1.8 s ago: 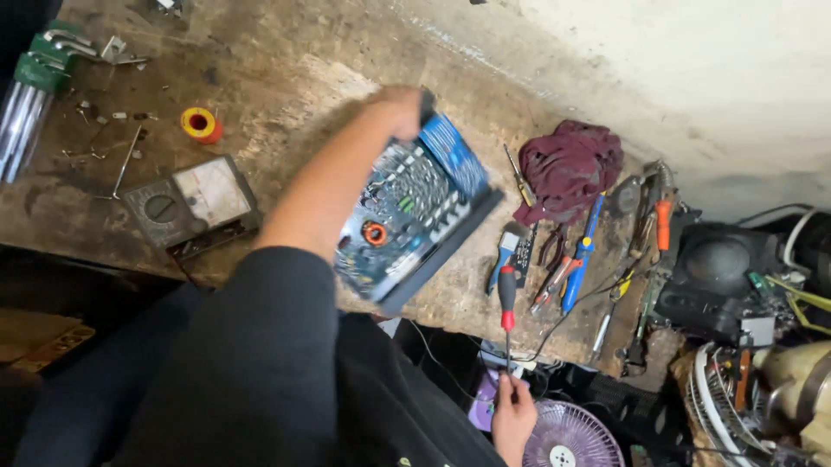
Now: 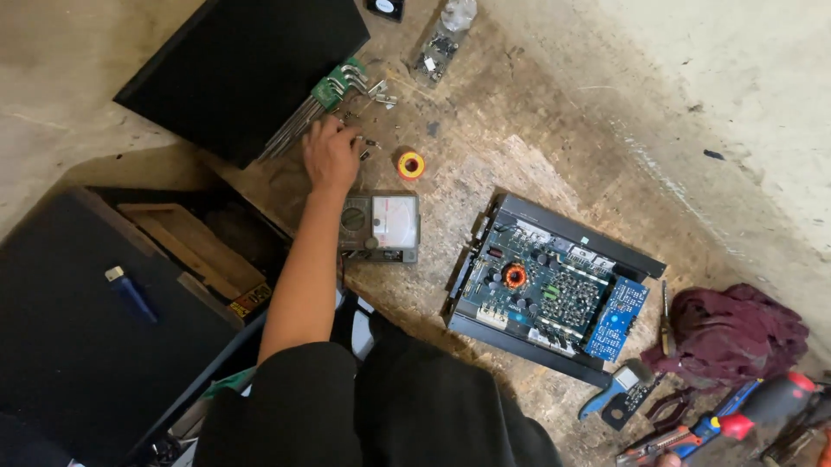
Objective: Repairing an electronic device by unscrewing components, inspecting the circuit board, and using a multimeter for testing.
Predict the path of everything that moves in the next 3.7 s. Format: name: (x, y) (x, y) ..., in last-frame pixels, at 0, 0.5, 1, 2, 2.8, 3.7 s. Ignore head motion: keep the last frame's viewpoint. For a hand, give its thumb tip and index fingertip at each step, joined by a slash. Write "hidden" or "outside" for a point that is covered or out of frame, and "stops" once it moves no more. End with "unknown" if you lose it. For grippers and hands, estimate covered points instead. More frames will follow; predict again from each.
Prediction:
long screwdriver with red and black handle: hidden (706, 457) outside outside stops
left hand: (359, 140)/(358, 136) (358, 134)/(350, 123) (565, 248)/(570, 244) (553, 249)/(572, 251) (553, 243)/(563, 247) (550, 246)/(562, 246)

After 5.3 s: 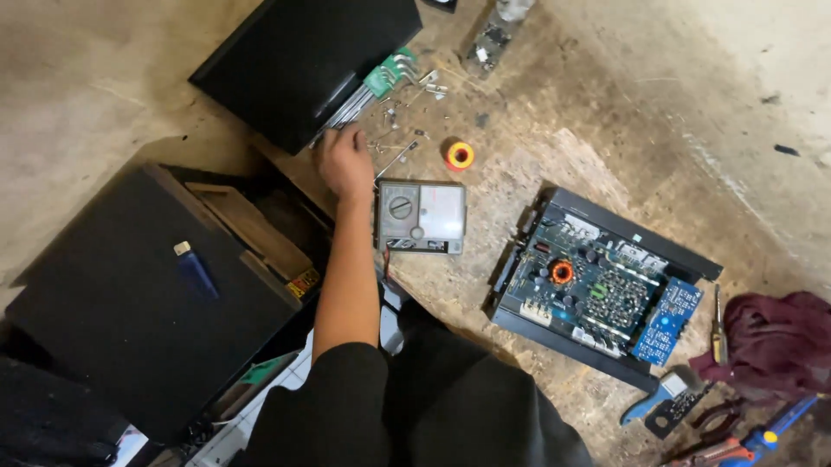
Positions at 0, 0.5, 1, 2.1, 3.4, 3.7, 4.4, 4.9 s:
long screwdriver with red and black handle: hidden hidden hidden outside (680, 418) (691, 394) (677, 400) (677, 397)
left hand: (363, 136)/(360, 130) (371, 124)/(370, 119) (386, 114)/(389, 105) (616, 284)/(622, 302) (591, 265)/(594, 264) (374, 160)/(376, 155) (370, 146)/(368, 141) (373, 147)/(372, 132)

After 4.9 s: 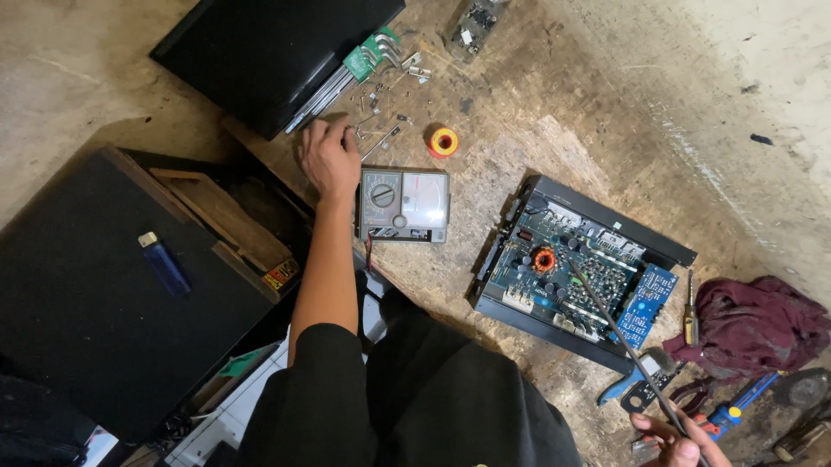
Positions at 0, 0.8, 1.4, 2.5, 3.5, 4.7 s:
long screwdriver with red and black handle: (649, 380) (654, 391) (660, 400) (661, 402) (702, 450) outside
small metal screw: hidden hidden hidden hidden (607, 217) (637, 247)
left hand: (350, 133)/(349, 118) (369, 117)/(369, 113) (404, 112)/(394, 90) (404, 96)/(406, 99) (598, 205)/(607, 206) (631, 253)/(648, 251)
right hand: (690, 448)/(684, 414) (691, 439)/(683, 417) (683, 436)/(686, 420) (681, 436)/(682, 419) outside outside/(720, 466)

